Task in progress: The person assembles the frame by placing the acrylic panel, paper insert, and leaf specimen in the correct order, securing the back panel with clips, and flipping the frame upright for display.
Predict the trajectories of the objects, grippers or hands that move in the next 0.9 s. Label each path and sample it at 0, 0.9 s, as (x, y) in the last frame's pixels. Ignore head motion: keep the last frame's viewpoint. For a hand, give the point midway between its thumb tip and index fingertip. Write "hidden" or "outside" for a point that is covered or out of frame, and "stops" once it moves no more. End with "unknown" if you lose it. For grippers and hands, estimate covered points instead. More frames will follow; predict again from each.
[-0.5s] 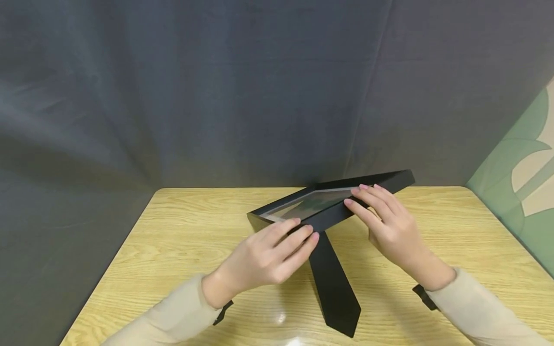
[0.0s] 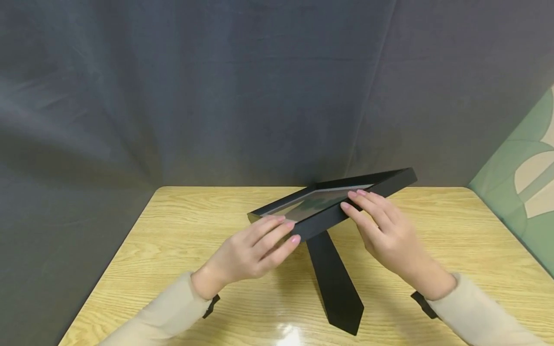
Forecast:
left hand: (302, 237) (321, 247)

